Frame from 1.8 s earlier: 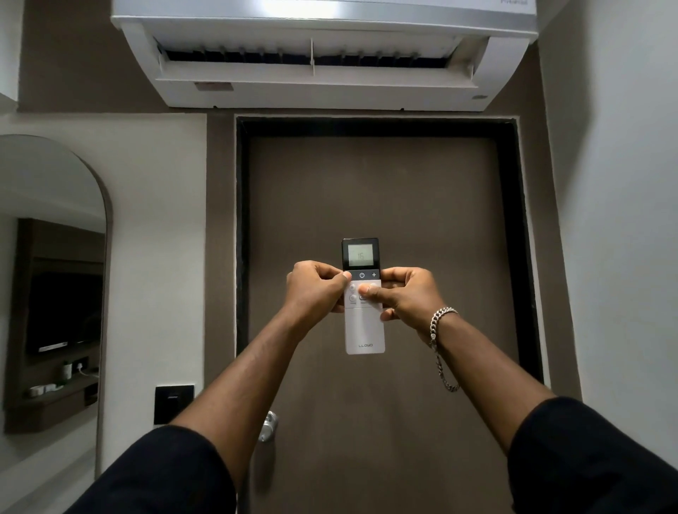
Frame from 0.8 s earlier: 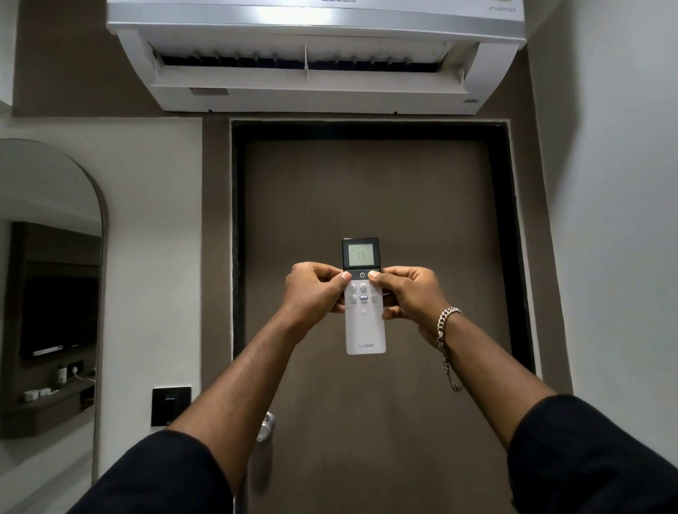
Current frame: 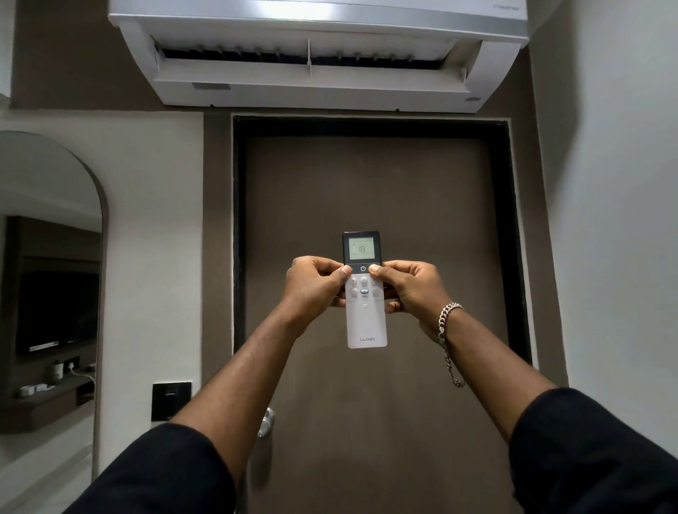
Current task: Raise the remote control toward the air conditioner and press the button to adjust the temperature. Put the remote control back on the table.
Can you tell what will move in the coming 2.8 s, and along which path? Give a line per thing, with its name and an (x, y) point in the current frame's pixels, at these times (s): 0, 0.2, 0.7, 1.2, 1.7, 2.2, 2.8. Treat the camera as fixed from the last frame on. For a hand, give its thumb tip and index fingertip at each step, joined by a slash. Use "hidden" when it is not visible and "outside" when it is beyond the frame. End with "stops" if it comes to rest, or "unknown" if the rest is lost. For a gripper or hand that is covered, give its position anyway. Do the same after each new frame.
white air conditioner remote with black display: (364, 289) (368, 289) (370, 293) (377, 304) (421, 393) outside outside
left hand: (348, 267)/(349, 274) (350, 267)/(350, 274) (352, 270)/(353, 279) (362, 284)/(364, 292) (404, 373)/(408, 381) outside outside
right hand: (372, 268)/(371, 276) (374, 268)/(373, 275) (377, 271)/(376, 278) (385, 285)/(384, 294) (427, 377)/(426, 386) outside outside

